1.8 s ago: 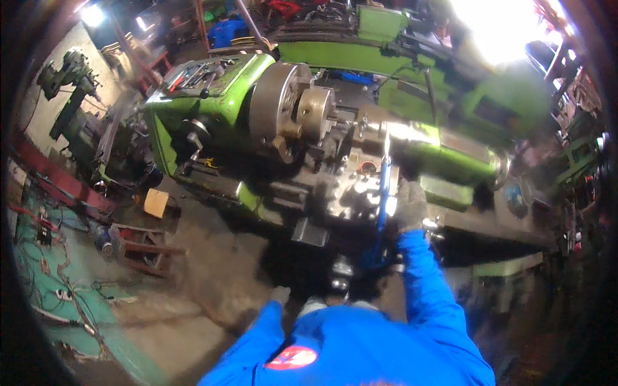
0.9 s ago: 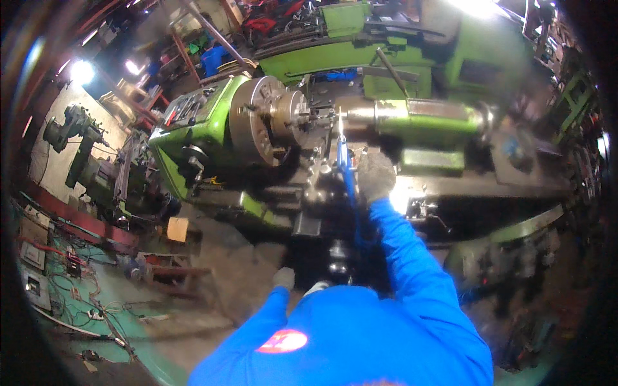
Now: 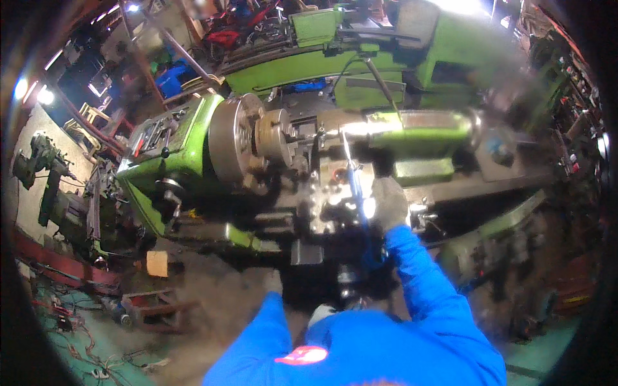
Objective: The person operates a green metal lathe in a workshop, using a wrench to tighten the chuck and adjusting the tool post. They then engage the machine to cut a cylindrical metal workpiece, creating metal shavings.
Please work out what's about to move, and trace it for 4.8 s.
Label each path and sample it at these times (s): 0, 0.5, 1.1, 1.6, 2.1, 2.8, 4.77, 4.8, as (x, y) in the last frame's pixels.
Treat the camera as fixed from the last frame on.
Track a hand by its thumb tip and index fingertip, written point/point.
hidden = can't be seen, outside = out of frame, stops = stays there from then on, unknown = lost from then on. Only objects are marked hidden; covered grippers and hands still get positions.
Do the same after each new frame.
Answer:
blue-handled air blow gun: (355, 185) (355, 185) (355, 185) (355, 185) (361, 177) (363, 181) (342, 148) (342, 148)
bent lathe control lever with black knob: hidden (253, 239) (253, 241) (252, 243) (257, 248) (259, 250) stops
left hand: (279, 271)/(276, 270) (256, 243)/(257, 247) (258, 246)/(257, 249) (264, 255)/(257, 253) (277, 262)/(260, 261) (276, 267)/(267, 266) (275, 273)/(270, 276) (274, 271)/(269, 273)
right hand: (375, 184)/(377, 186) (382, 185)/(383, 189) (381, 186)/(380, 190) (388, 188)/(384, 188) (353, 212)/(373, 180) (354, 200)/(371, 190) (339, 159)/(343, 144) (340, 159)/(345, 144)

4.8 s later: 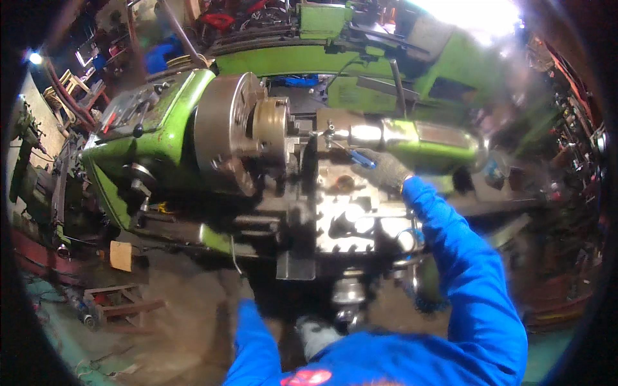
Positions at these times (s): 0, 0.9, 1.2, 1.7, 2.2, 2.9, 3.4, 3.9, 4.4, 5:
blue-handled air blow gun: (357, 155) (369, 159) (367, 157) (354, 154) (349, 154) (353, 153) (356, 154) (345, 157) (459, 156) (396, 193)
bent lathe control lever with black knob: (235, 261) (234, 258) (234, 257) (234, 258) (223, 243) (235, 258) (238, 262) (238, 262) (236, 252) (229, 251)
left hand: (248, 281)/(241, 282) (247, 275)/(240, 268) (244, 275)/(238, 272) (241, 273)/(237, 271) (230, 246)/(221, 241) (259, 282)/(243, 272) (269, 324)/(263, 320) (273, 337)/(267, 332) (240, 263)/(233, 265) (227, 253)/(232, 256)
right hand: (355, 168)/(358, 151) (366, 171)/(369, 156) (364, 169)/(367, 153) (351, 166)/(355, 148) (347, 167)/(349, 148) (349, 165)/(352, 147) (349, 164)/(349, 147) (338, 165)/(339, 150) (437, 166)/(439, 149) (380, 227)/(410, 181)

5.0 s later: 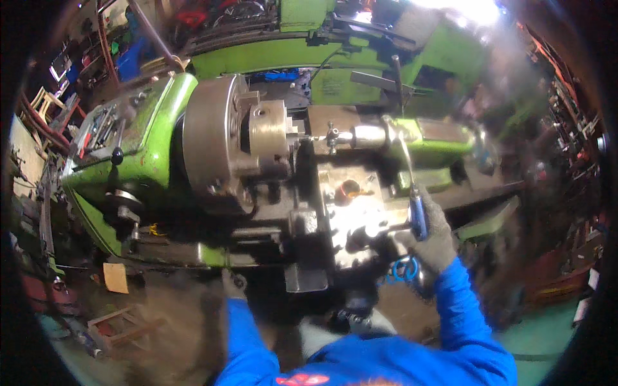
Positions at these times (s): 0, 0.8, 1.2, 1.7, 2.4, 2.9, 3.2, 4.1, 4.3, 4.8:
small yellow-handled brush: (360, 192) (360, 192) (360, 192) (360, 192) (355, 188) (361, 176) (333, 137) (319, 140) (322, 132) (337, 159)
bent lathe control lever with black knob: (229, 266) (235, 267) (233, 266) (226, 263) (238, 275) stops
left hand: (225, 268)/(231, 269) (242, 272)/(226, 277) (246, 271)/(228, 273) (241, 277)/(227, 270) (264, 296)/(255, 294) (282, 323)/(280, 320) (284, 326)/(281, 322) (283, 325)/(283, 324) (285, 326)/(284, 324) (287, 329)/(280, 326)
right hand: (399, 237)/(424, 188) (446, 183)/(442, 162) (434, 184)/(431, 165) (411, 188)/(408, 168) (356, 199)/(359, 188) (374, 171)/(370, 167) (348, 133)/(344, 128) (341, 152)/(334, 136) (342, 135)/(337, 126) (369, 164)/(362, 154)

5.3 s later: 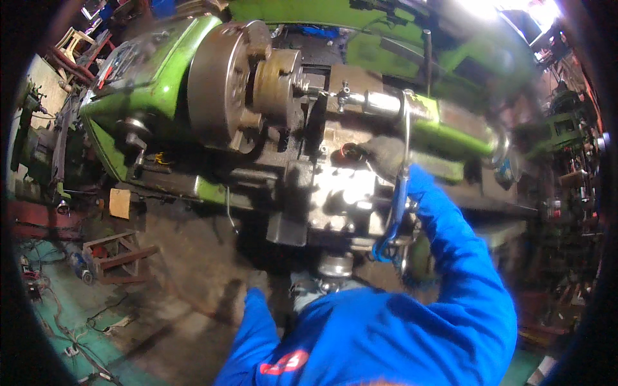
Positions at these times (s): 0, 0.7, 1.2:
small yellow-handled brush: (353, 152) (340, 83) (337, 82)
right hand: (368, 152)/(360, 148) (359, 78)/(358, 73) (354, 78)/(355, 75)

